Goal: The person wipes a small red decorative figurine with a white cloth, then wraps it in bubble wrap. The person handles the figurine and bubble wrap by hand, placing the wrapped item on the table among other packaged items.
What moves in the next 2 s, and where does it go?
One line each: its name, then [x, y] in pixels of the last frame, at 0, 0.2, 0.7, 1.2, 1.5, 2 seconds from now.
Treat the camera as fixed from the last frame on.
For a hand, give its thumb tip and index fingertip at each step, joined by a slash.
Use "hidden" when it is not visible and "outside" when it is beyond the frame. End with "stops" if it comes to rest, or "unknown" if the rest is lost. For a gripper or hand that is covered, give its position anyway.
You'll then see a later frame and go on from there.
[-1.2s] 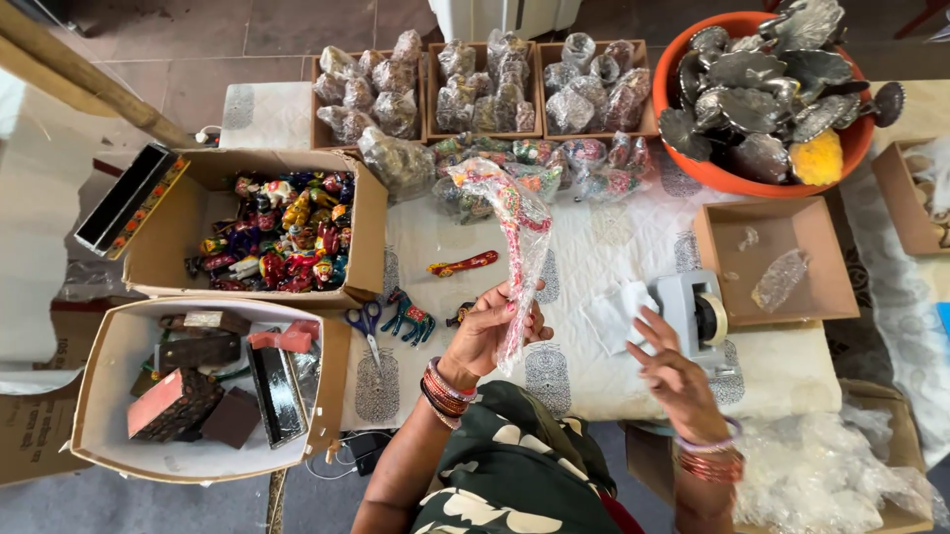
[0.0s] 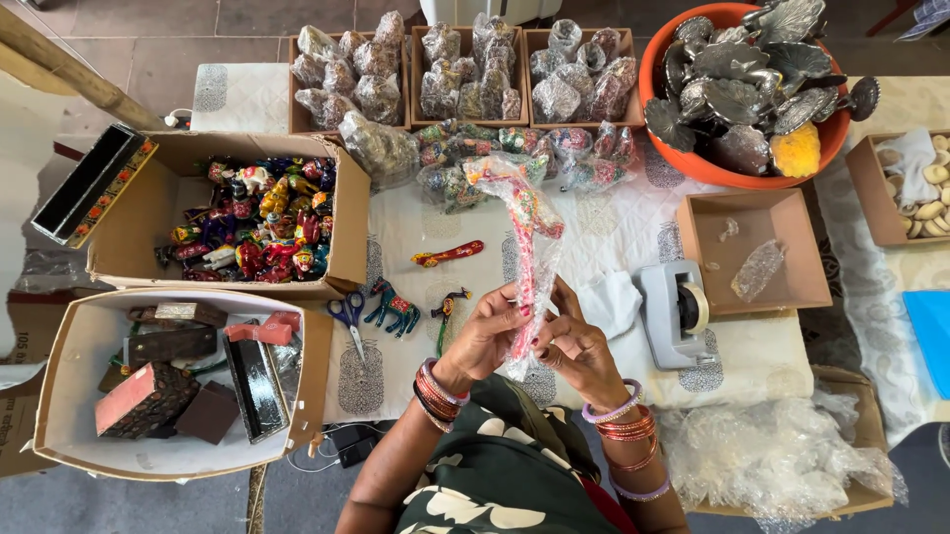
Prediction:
red figurine in clear plastic wrap: [527, 255] [529, 247] [532, 266] [531, 260] [545, 266] [509, 241]
left hand: [529, 313]/[547, 290] [532, 312]/[544, 285] [539, 313]/[543, 298] [527, 312]/[544, 287] [542, 322]/[547, 296] [522, 290]/[521, 262]
right hand: [535, 353]/[539, 351] [535, 345]/[538, 340] [543, 337]/[591, 267] [541, 329]/[563, 268] [544, 317]/[559, 271] [542, 311]/[572, 260]

